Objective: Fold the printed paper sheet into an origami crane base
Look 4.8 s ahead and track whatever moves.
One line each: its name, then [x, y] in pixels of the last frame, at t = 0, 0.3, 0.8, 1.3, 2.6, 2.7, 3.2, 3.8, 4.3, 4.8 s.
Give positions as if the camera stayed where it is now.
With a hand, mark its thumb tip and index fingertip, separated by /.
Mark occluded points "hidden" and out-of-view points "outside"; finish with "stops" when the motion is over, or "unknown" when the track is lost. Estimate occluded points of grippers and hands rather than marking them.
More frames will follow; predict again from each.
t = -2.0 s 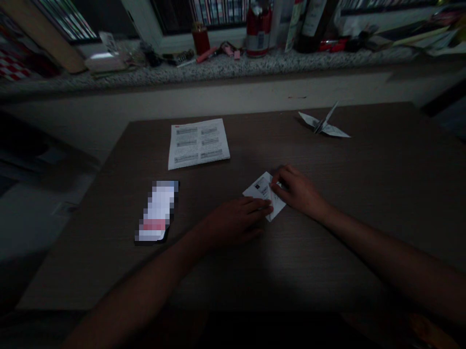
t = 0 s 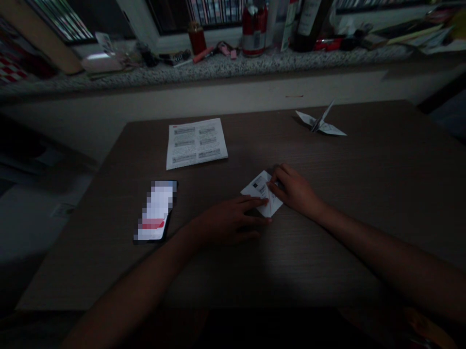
left hand: [258, 236]/[271, 226] [259, 230]/[274, 215] [261, 228]/[273, 213] [258, 233]/[270, 226] [265, 224]/[272, 206] [265, 225]/[272, 205] [265, 226]/[272, 205] [264, 225]/[273, 205] [265, 226]/[273, 204] [263, 217]/[269, 200]
right hand: [270, 184]/[273, 185] [271, 184]/[272, 185] [270, 184]/[272, 185] [271, 183]/[273, 185] [272, 188]/[270, 186] [276, 198]/[269, 186] [287, 215]/[270, 200] [286, 202]/[272, 184] [285, 201]/[274, 179] [286, 226]/[269, 208]

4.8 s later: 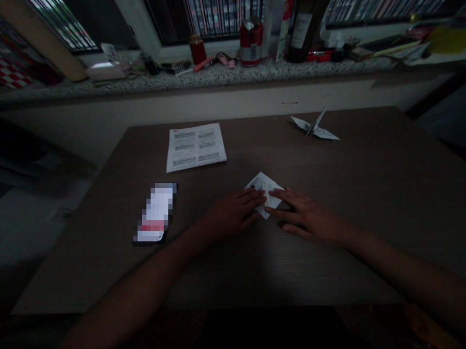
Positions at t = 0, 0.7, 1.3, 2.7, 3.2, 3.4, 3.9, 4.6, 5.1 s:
left hand: [261, 217]/[266, 201] [259, 218]/[266, 201] [256, 231]/[266, 218] [256, 234]/[269, 218] [258, 233]/[271, 220] [257, 234]/[270, 221] [255, 230]/[268, 214] [246, 206]/[255, 197] [250, 202]/[250, 202]
right hand: [283, 226]/[266, 209] [284, 236]/[266, 218] [284, 226]/[270, 210] [276, 212]/[264, 199] [276, 212]/[263, 200] [274, 207]/[264, 200] [275, 208]/[265, 196] stops

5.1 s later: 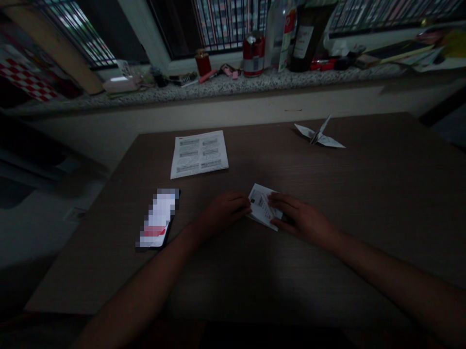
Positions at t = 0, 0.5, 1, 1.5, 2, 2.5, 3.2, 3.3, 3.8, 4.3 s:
left hand: [250, 211]/[251, 210] [246, 208]/[255, 203] [258, 200]/[259, 194] [258, 200]/[259, 193] [257, 209]/[261, 202] [256, 229]/[265, 214] [258, 233]/[268, 213] stops
right hand: [274, 220]/[267, 206] [276, 223]/[266, 211] [278, 225]/[266, 217] [278, 227]/[265, 216] [278, 229]/[264, 219] [275, 217]/[263, 205] [272, 213]/[262, 202] stops

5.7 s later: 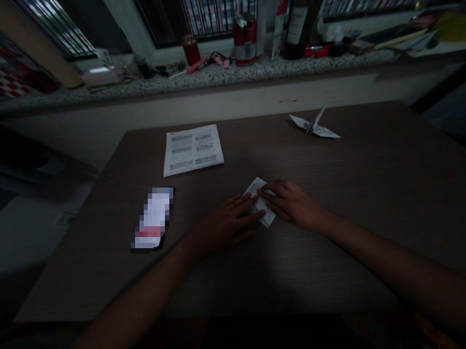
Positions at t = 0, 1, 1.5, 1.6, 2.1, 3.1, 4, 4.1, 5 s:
left hand: [254, 235]/[266, 214] [255, 248]/[267, 220] [256, 247]/[269, 223] [256, 247]/[270, 224] [257, 248]/[269, 220] [254, 233]/[258, 202] [256, 233]/[262, 207] [256, 233]/[262, 207] [260, 233]/[266, 207]
right hand: [270, 207]/[256, 195] [270, 207]/[256, 193] [270, 207]/[256, 195] [269, 207]/[257, 195] [268, 209]/[257, 195] [266, 220]/[259, 193] [266, 219]/[257, 194] [266, 219]/[257, 194] [270, 213]/[265, 184]

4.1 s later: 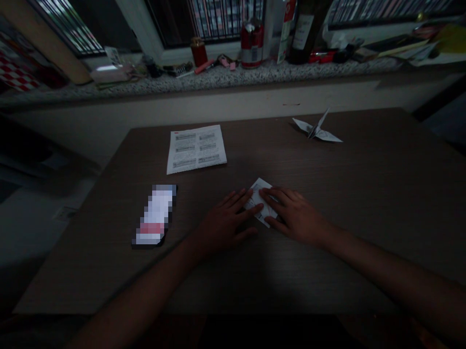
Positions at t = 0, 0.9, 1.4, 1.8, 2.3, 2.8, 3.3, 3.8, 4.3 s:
left hand: [257, 233]/[263, 207] [260, 232]/[267, 208] [260, 229]/[267, 206] [262, 228]/[262, 203] [260, 231]/[262, 205] [261, 230]/[260, 199] [260, 225]/[260, 200] [257, 224]/[260, 199] [257, 222]/[260, 199]
right hand: [267, 219]/[259, 194] [270, 214]/[267, 185] [274, 208]/[270, 180] [269, 220]/[257, 195] [269, 214]/[261, 188] [265, 214]/[257, 185] [262, 214]/[255, 186] [268, 209]/[263, 182] [285, 198]/[279, 176]

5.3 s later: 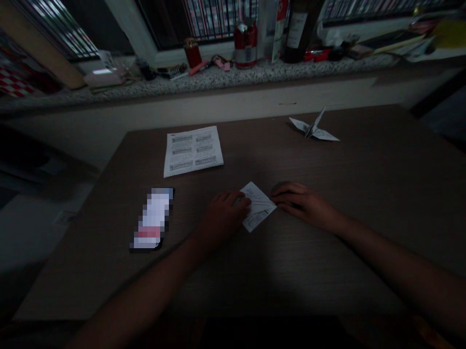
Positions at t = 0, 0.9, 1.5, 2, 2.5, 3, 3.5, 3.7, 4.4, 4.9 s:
left hand: [246, 211]/[251, 203] [242, 211]/[259, 202] [248, 217]/[266, 210] [247, 218]/[266, 209] [247, 217]/[265, 207] [247, 216]/[264, 208] [245, 214]/[261, 205] [242, 215]/[258, 205] [243, 215]/[255, 201] [244, 214]/[255, 200]
right hand: [280, 206]/[268, 203] [276, 209]/[272, 207] [276, 206]/[274, 207] [276, 206]/[272, 206] [278, 228]/[266, 207] [279, 226]/[272, 199] [277, 230]/[265, 203] [278, 230]/[265, 204] [276, 228]/[266, 199] [285, 217]/[273, 193]

